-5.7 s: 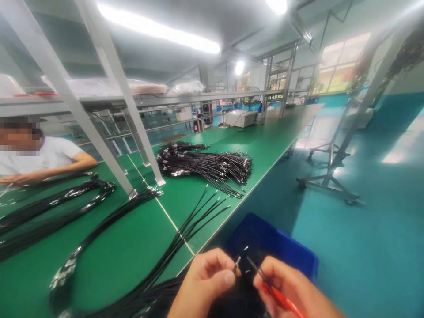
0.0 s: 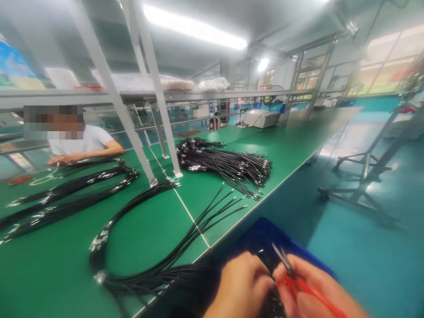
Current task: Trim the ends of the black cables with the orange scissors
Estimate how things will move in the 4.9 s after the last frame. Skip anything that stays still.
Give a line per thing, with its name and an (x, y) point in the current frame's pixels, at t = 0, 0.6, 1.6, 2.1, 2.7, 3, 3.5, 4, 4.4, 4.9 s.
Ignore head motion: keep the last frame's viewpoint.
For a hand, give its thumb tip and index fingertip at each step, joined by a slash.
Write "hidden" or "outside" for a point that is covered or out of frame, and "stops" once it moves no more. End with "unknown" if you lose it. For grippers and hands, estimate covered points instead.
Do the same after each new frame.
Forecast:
orange scissors: hidden (321, 274) (311, 276) (305, 278) (296, 277) (292, 279) (295, 279) (285, 273) (282, 272) (279, 286)
black cable: (203, 224) (197, 229) (310, 272) (291, 273) (281, 263) (278, 260) (276, 264) (265, 255) stops
left hand: (251, 261)/(256, 269) (194, 231)/(195, 232) (284, 278)/(271, 278) (273, 280)/(269, 289) (273, 267)/(264, 275) (270, 257)/(265, 271) (264, 258)/(257, 267) (248, 258)/(255, 258) (264, 267)/(254, 275) (261, 269)/(251, 277)

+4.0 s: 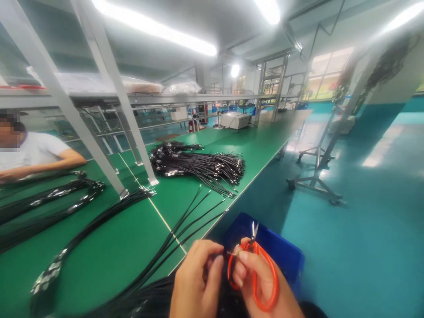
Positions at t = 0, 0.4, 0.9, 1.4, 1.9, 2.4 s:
orange scissors: (255, 264) (253, 264) (251, 278) (271, 281) (267, 279) (270, 266)
black cable: (229, 254) (230, 258) (229, 256) (232, 263) (240, 267) (238, 272)
left hand: (224, 257)/(231, 255) (237, 263)/(230, 273) (234, 266)/(228, 275) (232, 269)/(231, 278) (235, 280)/(247, 289) (231, 280)/(244, 288)
right hand: (240, 247)/(241, 244) (233, 245)/(239, 238) (233, 254)/(235, 248) (248, 256)/(255, 247) (256, 271)/(247, 268) (250, 269)/(245, 255)

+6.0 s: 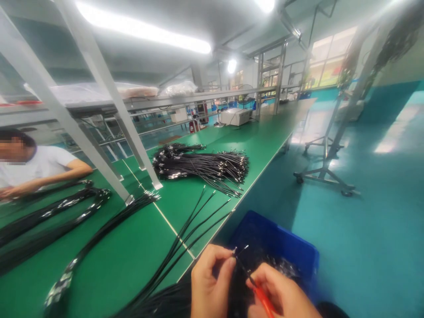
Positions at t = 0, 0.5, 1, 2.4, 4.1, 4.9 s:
orange scissors: hidden (274, 273) (271, 276) (278, 280) (281, 278) (273, 278)
black cable: (234, 254) (242, 258) (245, 262) (256, 275) hidden hidden
black cable: (189, 246) (189, 246) (189, 246) (189, 246) (254, 281) (245, 272)
left hand: (230, 257)/(234, 258) (233, 261)/(239, 268) (237, 265)/(244, 275) (253, 288)/(256, 284) (251, 279)/(253, 287) (243, 263)/(238, 271)

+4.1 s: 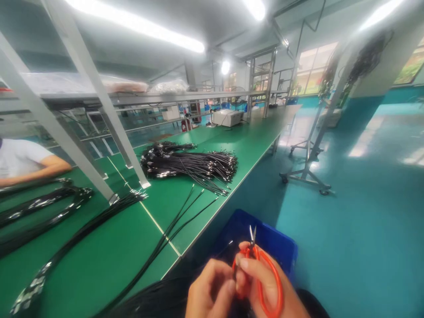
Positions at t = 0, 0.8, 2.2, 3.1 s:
orange scissors: (260, 269) (252, 270) (234, 272) (233, 269)
black cable: (235, 273) (227, 265) (214, 256) (215, 255)
left hand: (233, 272)/(235, 280) (226, 257)/(221, 265) (218, 263)/(212, 273) (227, 263)/(219, 270)
right hand: (242, 255)/(240, 245) (234, 257)/(234, 249) (230, 267)/(222, 264) (233, 260)/(221, 253)

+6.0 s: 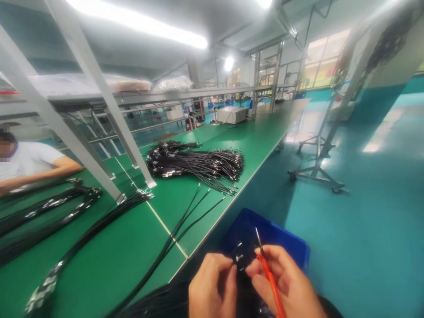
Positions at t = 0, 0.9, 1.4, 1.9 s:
orange scissors: hidden (267, 271) (271, 294) (262, 290)
black cable: (236, 261) (248, 271) (237, 265) (235, 269)
left hand: (231, 264)/(237, 271) (239, 271)/(245, 284) (238, 271)/(235, 281) (237, 274)/(231, 285)

